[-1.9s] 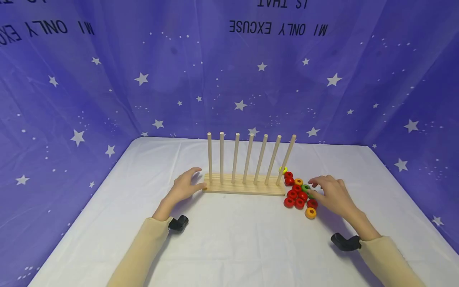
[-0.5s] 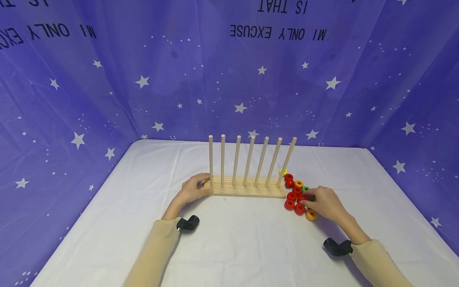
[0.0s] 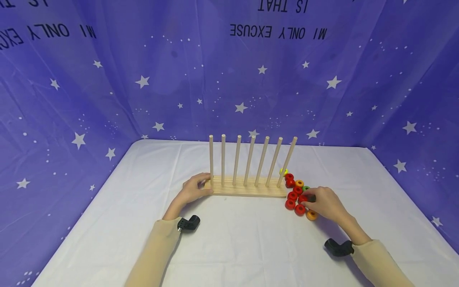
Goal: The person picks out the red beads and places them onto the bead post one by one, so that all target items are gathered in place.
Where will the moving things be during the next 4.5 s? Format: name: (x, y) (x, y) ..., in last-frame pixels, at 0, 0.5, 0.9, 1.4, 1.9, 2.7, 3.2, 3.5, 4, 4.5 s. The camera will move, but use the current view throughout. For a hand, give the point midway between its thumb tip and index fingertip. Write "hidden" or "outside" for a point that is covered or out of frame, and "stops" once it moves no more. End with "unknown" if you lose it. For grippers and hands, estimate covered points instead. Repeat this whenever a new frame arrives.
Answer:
red wooden bead: (303, 199) (304, 196) (306, 188) (305, 175) (303, 164) (303, 152) (303, 145) (305, 141) (302, 138) (298, 135)
right hand: (303, 201) (303, 198) (307, 190) (306, 178) (303, 166) (304, 153) (304, 145) (304, 141) (302, 138) (298, 136)

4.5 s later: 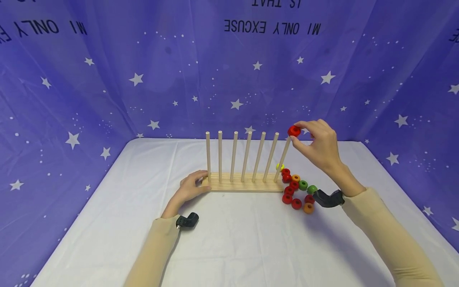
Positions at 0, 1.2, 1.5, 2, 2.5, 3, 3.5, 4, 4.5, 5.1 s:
red wooden bead: (294, 131) (291, 135) (289, 138) (287, 145) (286, 150) (283, 156) (282, 161) (280, 166) (278, 171) (277, 177)
right hand: (294, 131) (290, 136) (288, 139) (286, 146) (284, 152) (283, 158) (282, 164) (279, 170) (278, 175) (276, 181)

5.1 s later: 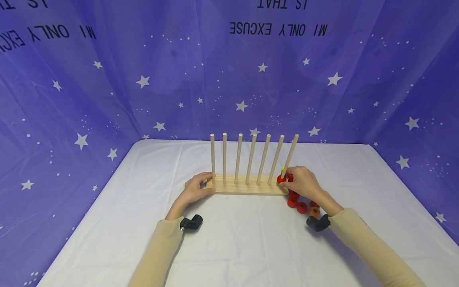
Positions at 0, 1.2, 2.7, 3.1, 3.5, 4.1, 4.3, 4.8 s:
right hand: (281, 183) (282, 185) (295, 174) stops

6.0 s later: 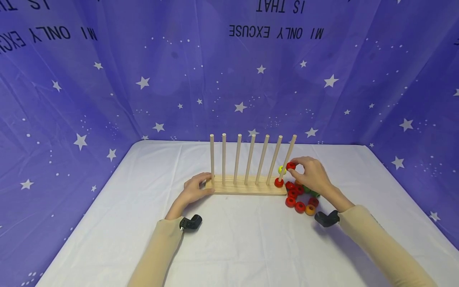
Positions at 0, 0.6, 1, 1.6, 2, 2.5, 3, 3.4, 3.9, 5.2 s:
red wooden bead: (291, 166) (293, 160) (295, 157) (298, 152) (299, 147) (300, 143) (302, 139) (302, 136) (298, 133) (292, 144)
right hand: (289, 167) (292, 162) (295, 158) (297, 152) (299, 148) (300, 143) (301, 139) (301, 136) (298, 133) (291, 144)

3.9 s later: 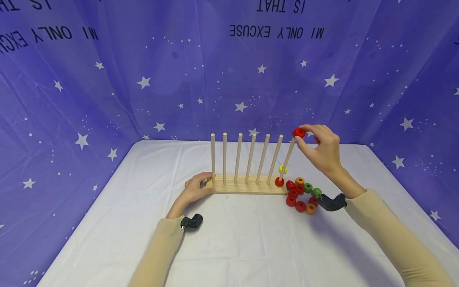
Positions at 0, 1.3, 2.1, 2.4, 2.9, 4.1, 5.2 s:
red wooden bead: (299, 132) (293, 143) (290, 150) (290, 152) (287, 159) (283, 173) (281, 178)
right hand: (298, 132) (292, 143) (289, 152) (288, 154) (286, 160) (281, 175) (281, 180)

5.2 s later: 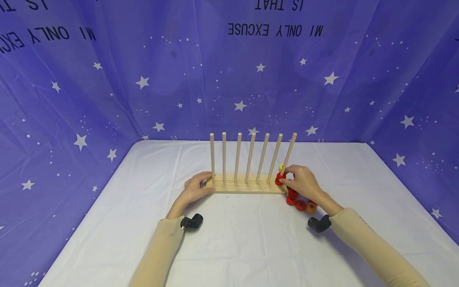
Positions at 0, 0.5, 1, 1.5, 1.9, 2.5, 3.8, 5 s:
red wooden bead: (290, 184) (290, 184) (290, 184) (290, 184) (290, 184) (291, 183) (292, 181) (298, 161)
right hand: (281, 179) (281, 179) (286, 178) (291, 178) (292, 180) (289, 183) (291, 180) (298, 160)

